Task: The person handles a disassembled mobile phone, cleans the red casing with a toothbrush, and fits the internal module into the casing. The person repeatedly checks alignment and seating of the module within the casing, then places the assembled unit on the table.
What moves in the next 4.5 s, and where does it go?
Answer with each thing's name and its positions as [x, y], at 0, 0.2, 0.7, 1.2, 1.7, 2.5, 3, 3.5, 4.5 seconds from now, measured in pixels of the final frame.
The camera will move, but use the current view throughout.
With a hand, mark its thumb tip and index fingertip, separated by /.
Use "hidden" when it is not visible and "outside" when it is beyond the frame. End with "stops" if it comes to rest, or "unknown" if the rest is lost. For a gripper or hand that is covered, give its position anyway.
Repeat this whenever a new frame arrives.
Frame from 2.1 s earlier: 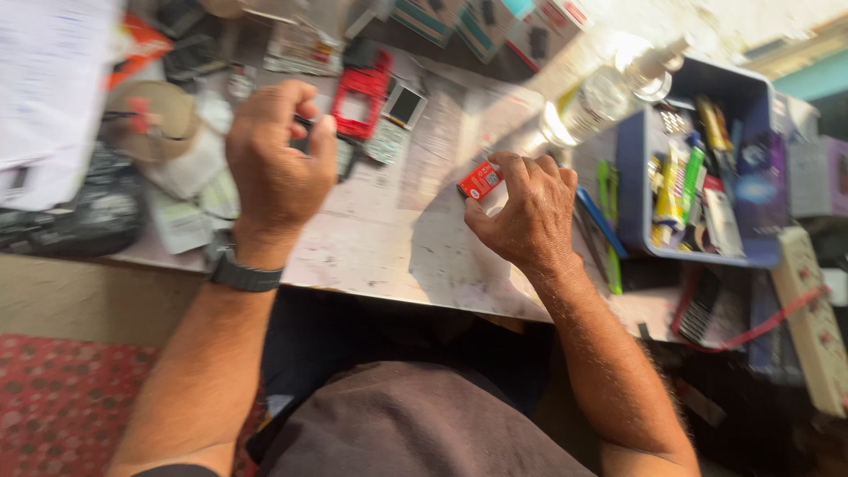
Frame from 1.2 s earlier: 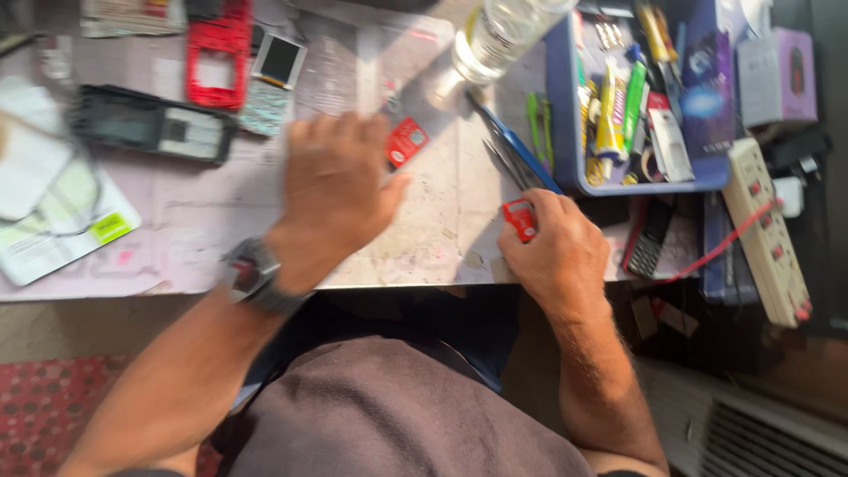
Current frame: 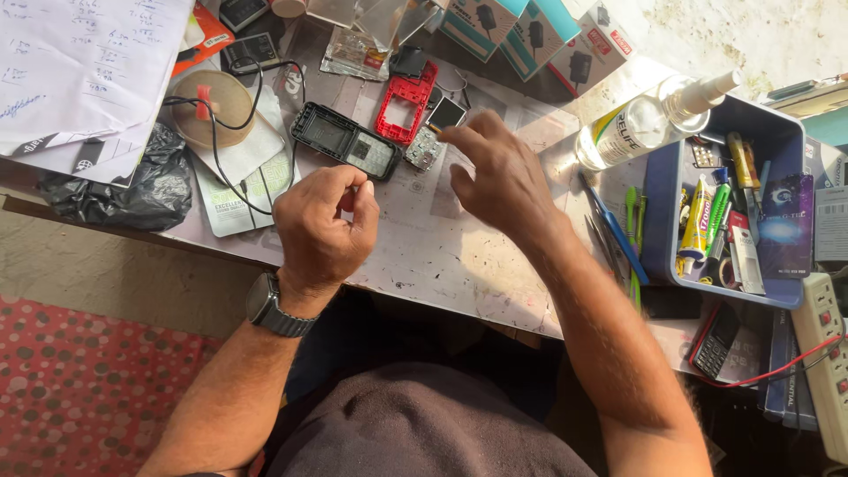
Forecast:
phone circuit board with screen: [435, 133] [429, 141] [419, 152] [440, 126] [435, 130] [482, 208] [494, 219] [492, 230] [493, 231]
left hand: [368, 180]/[363, 184] [366, 187]/[362, 189] [354, 201]/[347, 198] [354, 198]/[349, 192] [361, 198]/[355, 194] [453, 252]/[447, 224] [484, 235]/[496, 236] stops
right hand: [461, 170]/[443, 137] [463, 151]/[428, 119] [380, 173]/[385, 139] [360, 185]/[374, 147] [402, 150]/[446, 120] [480, 244]/[518, 197] [487, 257]/[533, 217] [507, 237]/[505, 233] [507, 234]/[511, 216]

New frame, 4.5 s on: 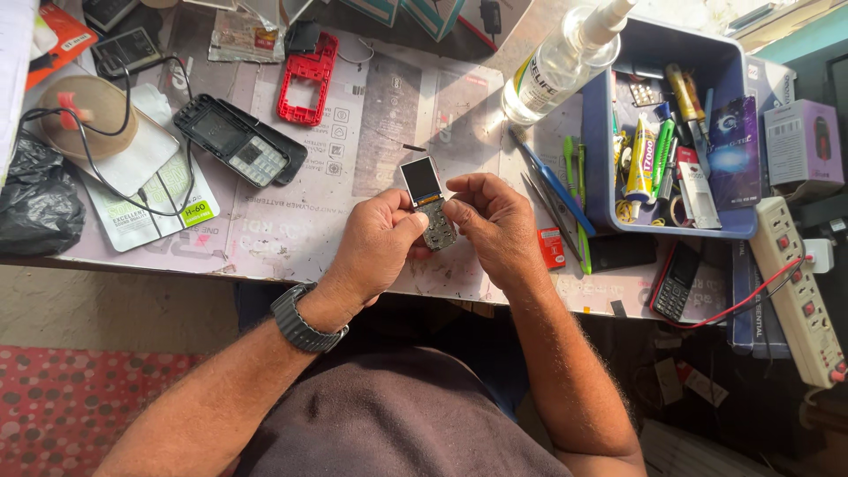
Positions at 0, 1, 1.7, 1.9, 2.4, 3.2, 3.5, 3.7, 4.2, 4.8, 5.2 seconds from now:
phone circuit board with screen: [429, 204] [431, 208] [431, 208] [432, 210] [425, 162] [420, 203] [419, 209] [421, 215] [420, 216] [422, 203] [433, 187]
blue toothbrush: [553, 183] [553, 183] [553, 183] [553, 183] [553, 183] [550, 149] [492, 186] [461, 207] [468, 206] [566, 186] [574, 197]
left hand: [425, 215]/[433, 213] [437, 167]/[428, 171] [447, 188]/[426, 181] [432, 146]/[416, 166] [419, 173]/[418, 187] [421, 205]/[423, 208] [419, 202]/[421, 213] [421, 205]/[428, 209] [419, 208]/[421, 214] [418, 189]/[406, 202] [430, 182]/[409, 187]
right hand: [447, 206]/[450, 186] [446, 211]/[456, 183] [447, 214]/[455, 188] [446, 212]/[454, 185] [444, 169]/[459, 149] [566, 171]/[566, 152] [503, 207]/[504, 180] [486, 220]/[475, 198] [491, 210]/[481, 190] [565, 204]/[576, 188] [509, 198]/[526, 177]

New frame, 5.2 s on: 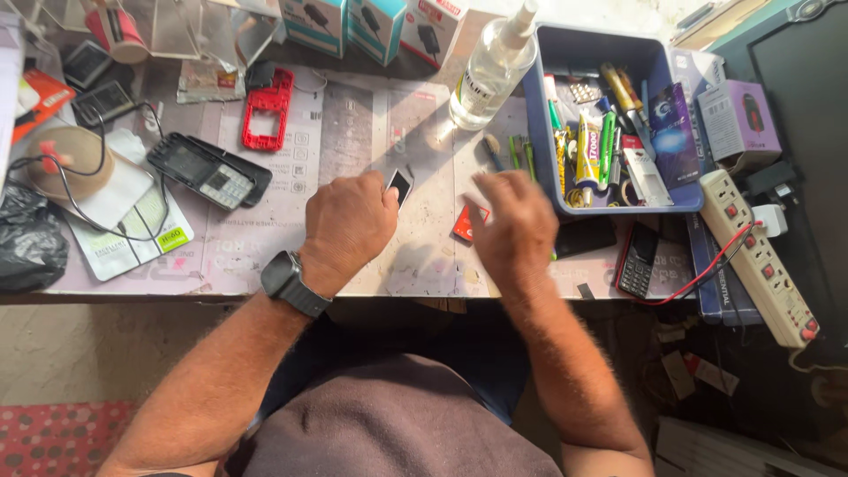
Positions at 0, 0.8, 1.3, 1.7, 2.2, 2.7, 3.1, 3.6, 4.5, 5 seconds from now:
phone circuit board with screen: [396, 196] [387, 203] [378, 212] stops
left hand: [395, 193]/[376, 200] [390, 194]/[366, 194] [374, 178]/[371, 177] [377, 187]/[372, 181] [375, 187]/[369, 183] [374, 186]/[367, 181] [372, 184]/[367, 181] stops
right hand: [466, 198]/[478, 176] [415, 175]/[423, 164] [410, 187]/[419, 170] [407, 193]/[416, 176] [407, 193]/[415, 180] [407, 192]/[415, 181] [408, 193]/[415, 183] [418, 184]/[427, 177] [404, 200]/[412, 189] [402, 200]/[410, 190]

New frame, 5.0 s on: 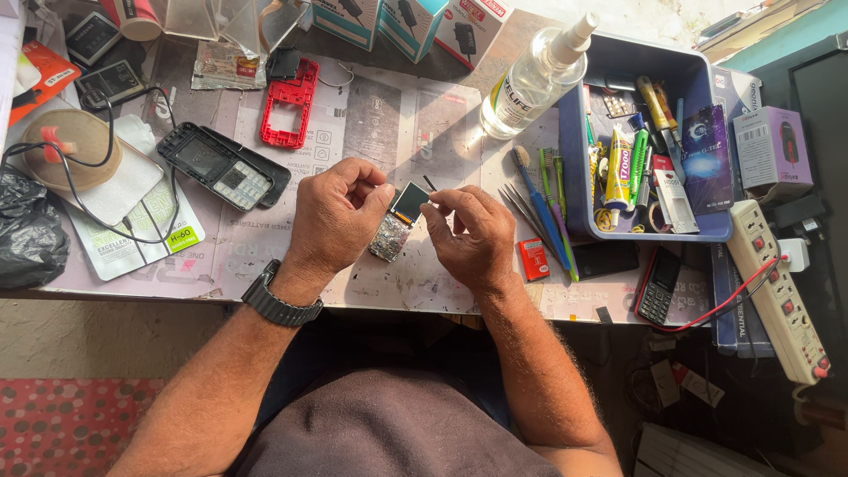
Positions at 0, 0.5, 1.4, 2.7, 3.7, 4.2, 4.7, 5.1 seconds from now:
right hand: [423, 208]/[433, 198] [424, 207]/[432, 199] [437, 223]/[437, 175] [441, 200]/[446, 197] [577, 476]/outside unknown

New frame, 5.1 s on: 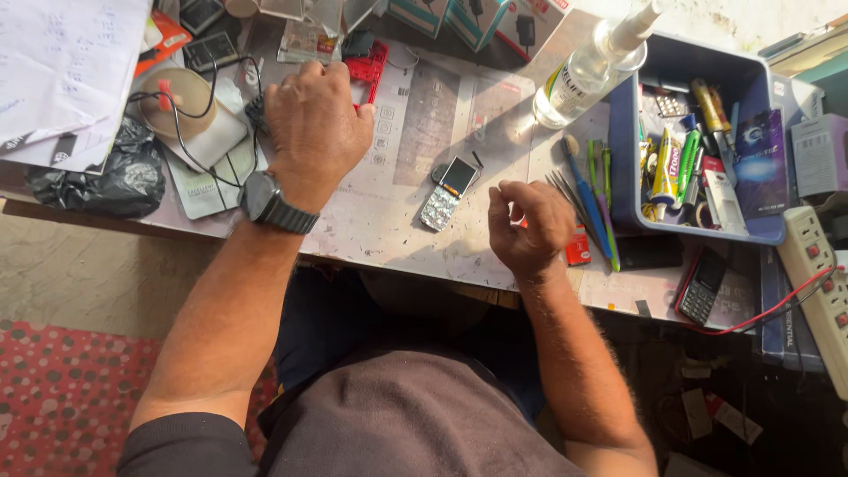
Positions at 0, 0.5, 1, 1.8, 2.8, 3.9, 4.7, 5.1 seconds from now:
red phone casing: [366, 72] [372, 70] [403, 106] [416, 129] [411, 103] [400, 123] stops
blue toothbrush: [587, 197] [587, 197] [587, 197] [587, 197] [587, 197] [576, 165] [551, 184] [505, 185]
small black plastic cover: [358, 44] [358, 44] [395, 80] [419, 97] [350, 90] stops
left hand: [371, 103]/[341, 79] [381, 96]/[341, 63] [408, 130]/[372, 102] [424, 103]/[400, 85] [416, 137]/[406, 118] [449, 190]/[434, 169] [455, 185]/[445, 184] [446, 173]/[448, 174]
right hand: [496, 184]/[507, 186] [507, 182]/[520, 181] [505, 184]/[518, 182] [502, 183]/[516, 181] [508, 182]/[521, 180] [584, 190]/[586, 192] [541, 196]/[553, 167] [516, 210]/[506, 184]

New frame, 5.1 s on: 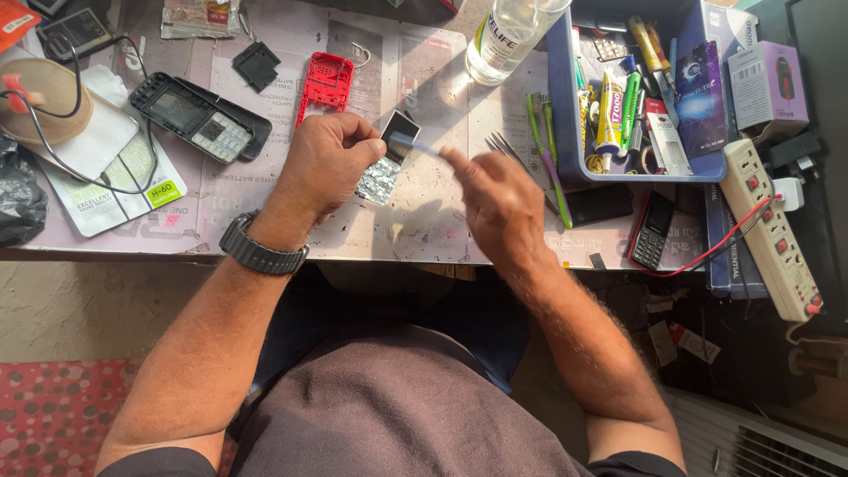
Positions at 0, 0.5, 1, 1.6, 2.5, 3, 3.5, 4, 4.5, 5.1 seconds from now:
phone circuit board with screen: [388, 158] [395, 167] [415, 167] [401, 174] [421, 168] [431, 169] [429, 183] [440, 175] [423, 166] [408, 143]
red phone casing: [325, 93] [325, 93] [325, 93] [333, 79] [337, 163] [338, 164] [337, 171] [342, 176] [347, 183] [360, 183]
blue toothbrush: [444, 154] [455, 137] [522, 126] [517, 113] [535, 151] stops
left hand: [383, 147]/[385, 148] [391, 154]/[394, 155] [403, 162]/[391, 166] [332, 85]/[306, 51] [321, 141]/[347, 141] [319, 138]/[345, 146] [313, 147]/[339, 143] [318, 151]/[339, 148] [329, 165]/[347, 145] [348, 170]/[357, 149]
right hand: [461, 178]/[445, 152] [478, 157]/[460, 134] [529, 152]/[537, 125] [506, 161]/[523, 132] [414, 191]/[433, 151] [430, 194]/[439, 153] [425, 204]/[431, 164] [439, 196]/[440, 161] [428, 183]/[423, 145] [407, 155]/[405, 123]

